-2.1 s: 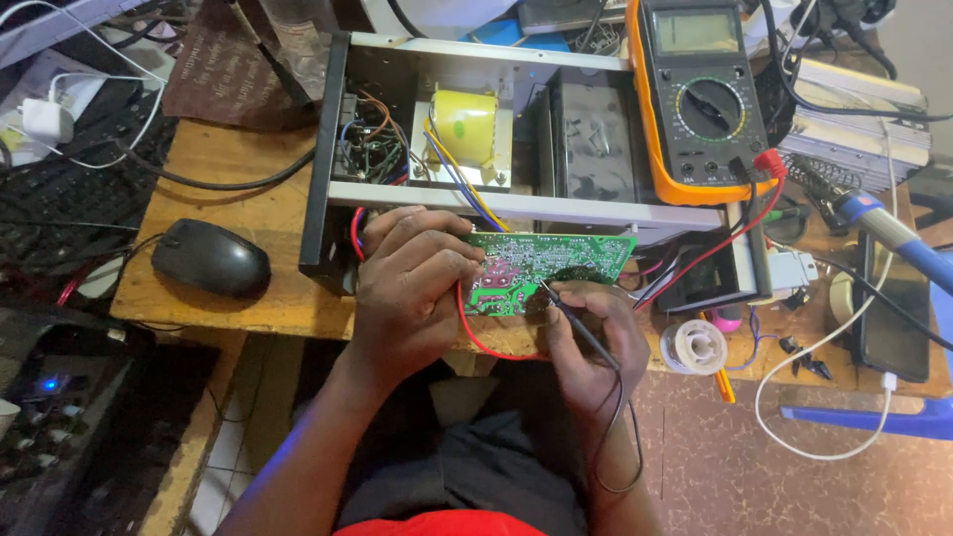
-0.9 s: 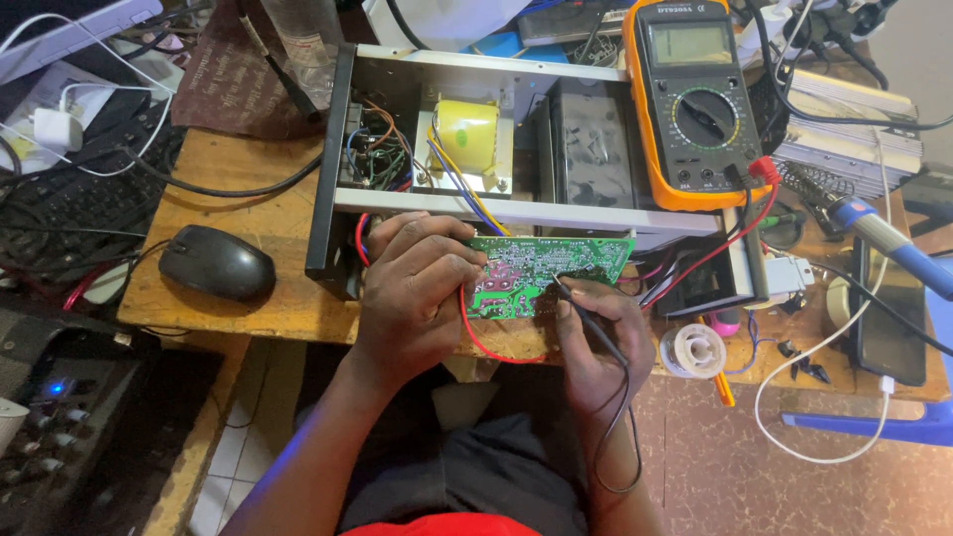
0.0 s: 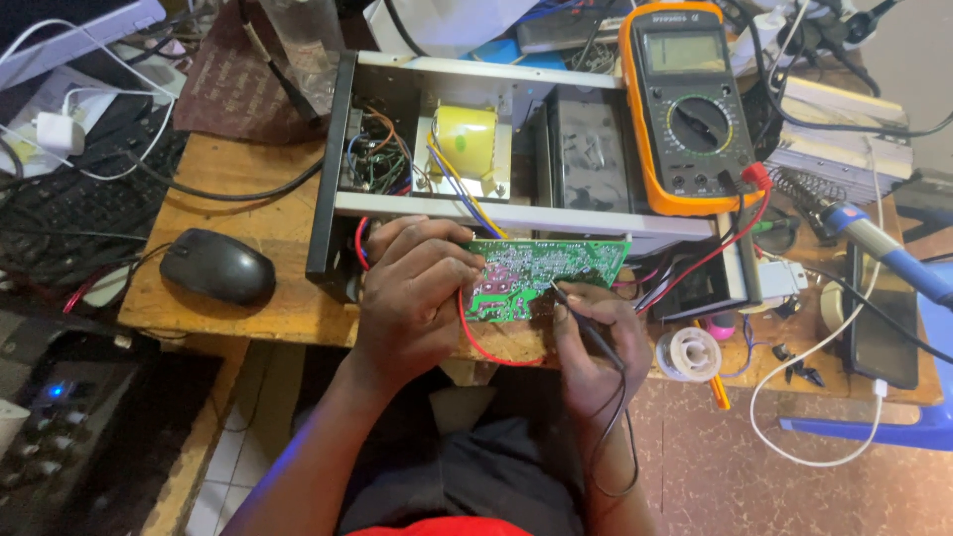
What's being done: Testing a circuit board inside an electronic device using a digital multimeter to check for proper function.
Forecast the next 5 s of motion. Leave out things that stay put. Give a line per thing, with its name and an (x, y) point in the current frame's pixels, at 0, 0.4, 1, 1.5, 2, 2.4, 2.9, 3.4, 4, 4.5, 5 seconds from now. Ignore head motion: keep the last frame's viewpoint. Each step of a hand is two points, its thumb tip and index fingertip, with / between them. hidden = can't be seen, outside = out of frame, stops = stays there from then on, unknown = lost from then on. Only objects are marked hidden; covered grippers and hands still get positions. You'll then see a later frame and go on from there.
red multimeter test lead: (465, 328) (467, 327) (466, 327) (466, 327) (467, 328) (489, 334) (516, 339) stops
left hand: (492, 267)/(476, 288) (491, 268)/(474, 294) (491, 270)/(476, 289) (493, 269)/(479, 289) (492, 270)/(474, 293) (517, 288)/(503, 299) (546, 285)/(538, 299) (542, 283)/(539, 305) (545, 280)/(541, 301) stops

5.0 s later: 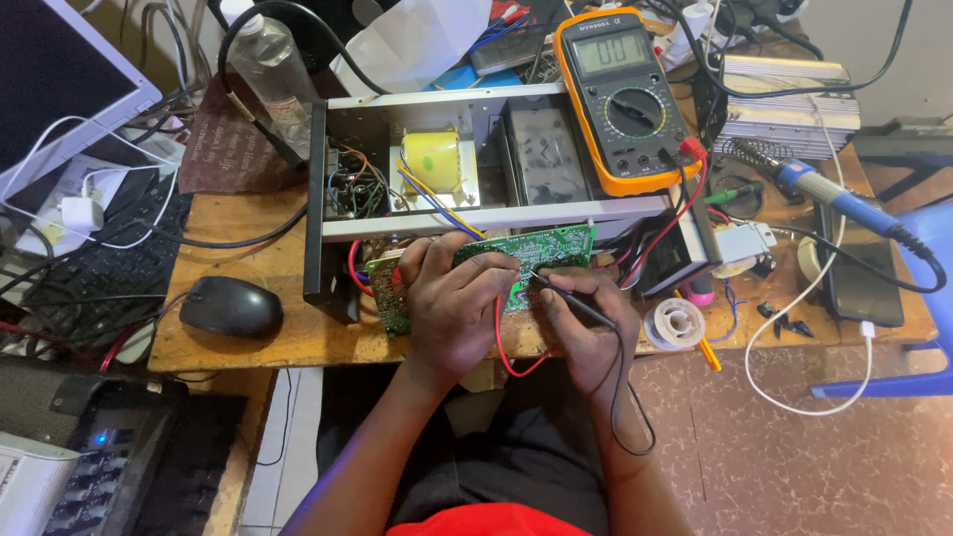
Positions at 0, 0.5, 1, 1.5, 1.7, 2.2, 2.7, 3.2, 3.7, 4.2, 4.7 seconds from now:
black multimeter probe: (575, 302) (576, 303) (575, 303) (574, 303) (574, 303) (575, 305) (576, 303) (577, 307) (517, 337) (502, 310) (505, 313)
red multimeter test lead: (497, 331) (498, 331) (498, 332) (497, 332) (497, 332) (498, 332) (472, 343) (435, 354) (433, 358) (420, 349) (426, 348)
left hand: (514, 269)/(514, 285) (512, 266)/(511, 286) (513, 266)/(511, 288) (513, 268)/(511, 286) (513, 268)/(511, 286) (511, 268)/(511, 287) (487, 287)/(480, 302) (449, 301)/(434, 310) (450, 314)/(438, 318) (437, 304)/(431, 314) (439, 295)/(433, 305)
right hand: (543, 291)/(554, 280) (543, 290)/(554, 279) (543, 292)/(555, 281) (542, 292)/(554, 280) (543, 293)/(553, 282) (543, 293)/(554, 281) (544, 293)/(555, 283) (543, 295)/(558, 287) (492, 330)/(500, 315) (477, 304)/(482, 288) (477, 306)/(487, 298)

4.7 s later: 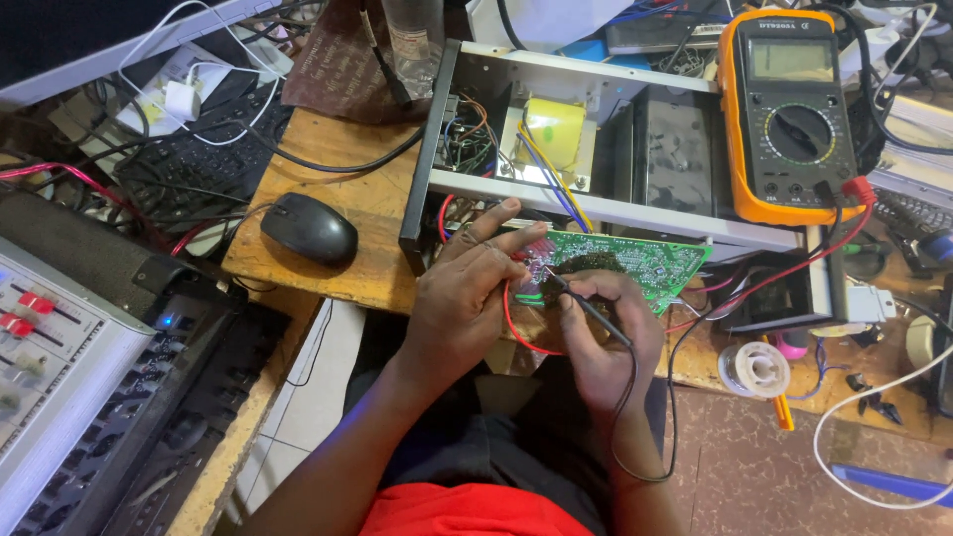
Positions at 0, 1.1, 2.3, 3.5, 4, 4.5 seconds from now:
green and yellow circuit board: (578, 268) (579, 266) (579, 272) (583, 272) (578, 291) (580, 288)
black multimeter probe: (593, 310) (591, 306) (603, 335) (612, 321) (618, 333) (757, 336)
red multimeter test lead: (511, 323) (509, 321) (512, 325) (516, 330) (509, 369) (488, 352)
left hand: (537, 274)/(528, 282) (534, 271)/(524, 284) (517, 271)/(516, 293) (539, 283)/(527, 292) (520, 318)/(507, 329) (454, 331)/(459, 318)
right hand: (564, 294)/(578, 289) (562, 292)/(577, 283) (577, 324)/(584, 320) (579, 310)/(581, 300) (583, 323)/(582, 311) (701, 309)/(732, 278)

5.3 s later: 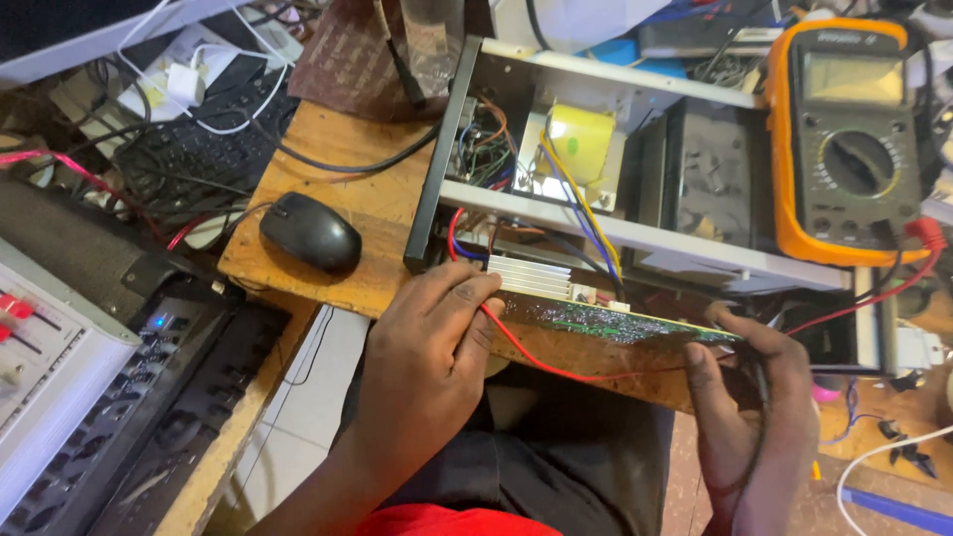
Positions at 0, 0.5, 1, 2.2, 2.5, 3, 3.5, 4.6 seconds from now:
green and yellow circuit board: (608, 316) (618, 338) (618, 338) (622, 336) stops
black multimeter probe: (753, 372) (772, 374) (765, 365) (769, 372) (793, 371) (684, 371) (675, 384) (676, 382)
red multimeter test lead: (520, 347) (546, 394) (522, 348) (519, 347) (534, 381) (554, 365) (574, 376) (586, 378)
left hand: (496, 303)/(499, 280) (514, 380)/(530, 362) (486, 334)/(500, 308) (499, 342)/(502, 318) (522, 358)/(530, 294) (568, 321)/(605, 317) (583, 332)/(582, 334) (584, 335)/(583, 339)
right hand: (695, 347)/(726, 318) (725, 382)/(747, 400) (726, 393)/(745, 397) (731, 369)/(746, 392) (770, 375)/(743, 378) (658, 364)/(669, 337) (646, 374)/(650, 365) (644, 365)/(647, 367)

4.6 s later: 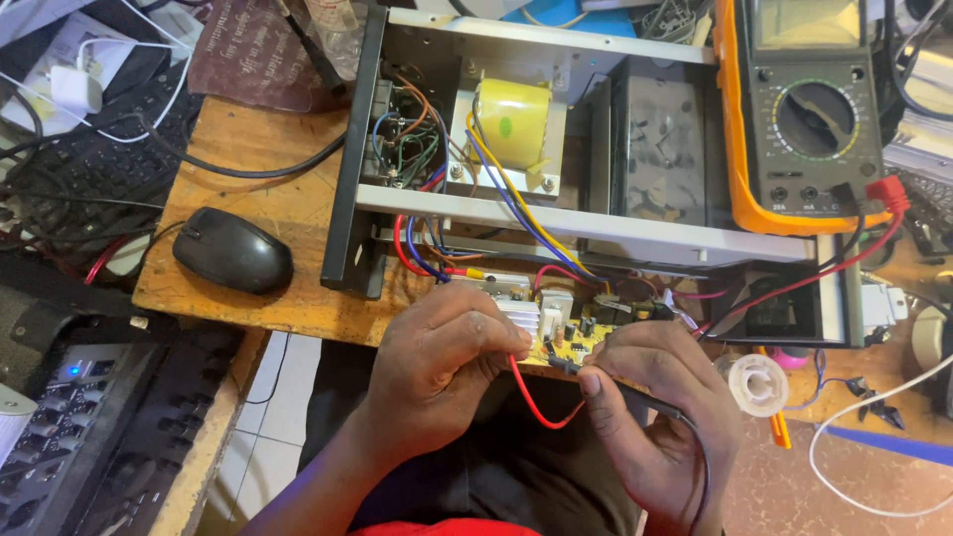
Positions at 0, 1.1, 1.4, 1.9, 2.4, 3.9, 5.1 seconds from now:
green and yellow circuit board: (566, 338) (578, 337) (580, 339) (579, 342) (581, 336) (538, 304) (549, 302)
black multimeter probe: (622, 387) (655, 368) (658, 367) (660, 357) (730, 367) (706, 338) (737, 354)
red multimeter test lead: (526, 395) (553, 391) (558, 386) (556, 377) (541, 373) (512, 421) (601, 361)
left hand: (521, 347)/(520, 350) (553, 336)/(558, 345) (545, 335)/(558, 339) (520, 341)/(554, 341) (539, 333)/(559, 326) (528, 365)/(550, 339) (636, 306)/(659, 289)
right hand: (587, 372)/(592, 372) (626, 352)/(627, 334) (622, 349)/(626, 334) (628, 344)/(632, 329) (706, 340)/(708, 333) (673, 303)/(662, 307) (726, 360)/(726, 315)

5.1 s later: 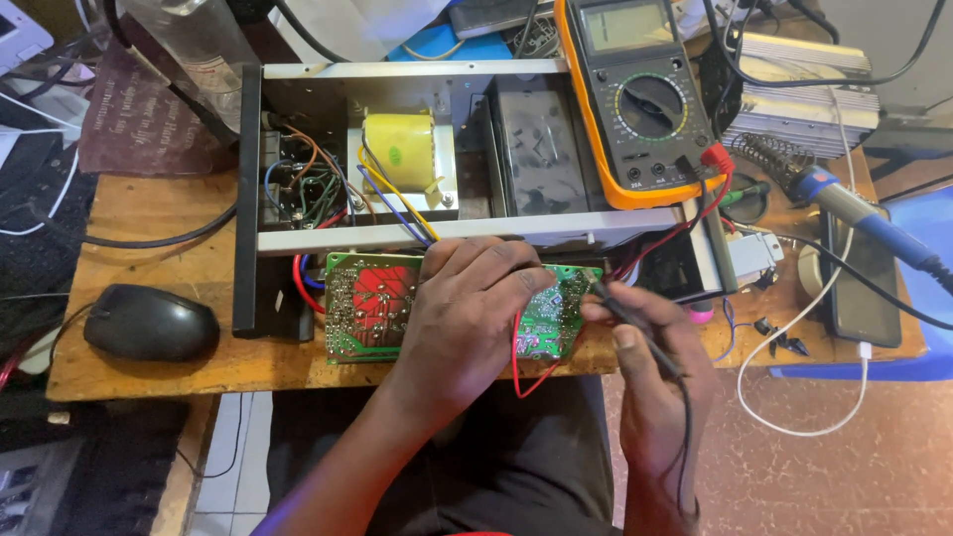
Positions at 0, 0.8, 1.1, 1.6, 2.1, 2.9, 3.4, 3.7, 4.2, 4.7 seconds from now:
black multimeter probe: (633, 322) (618, 336) (609, 336) (610, 337) (627, 331) (640, 324) (639, 334) (629, 359) (630, 358) (617, 354)
left hand: (537, 297)/(552, 278) (543, 281)/(555, 270) (547, 282)/(554, 268) (546, 282)/(553, 269) (547, 277)/(555, 266) (548, 279)/(555, 268) (557, 279)/(557, 269) (552, 281)/(554, 270) (548, 288)/(554, 269) (554, 291)/(555, 271)
right hand: (622, 329)/(620, 289) (597, 311)/(604, 311) (595, 312)/(601, 312) (593, 313)/(596, 314) (616, 308)/(616, 305) (627, 301)/(627, 296) (630, 307)/(626, 303) (613, 330)/(616, 325) (613, 330)/(624, 328) (600, 327)/(612, 322)

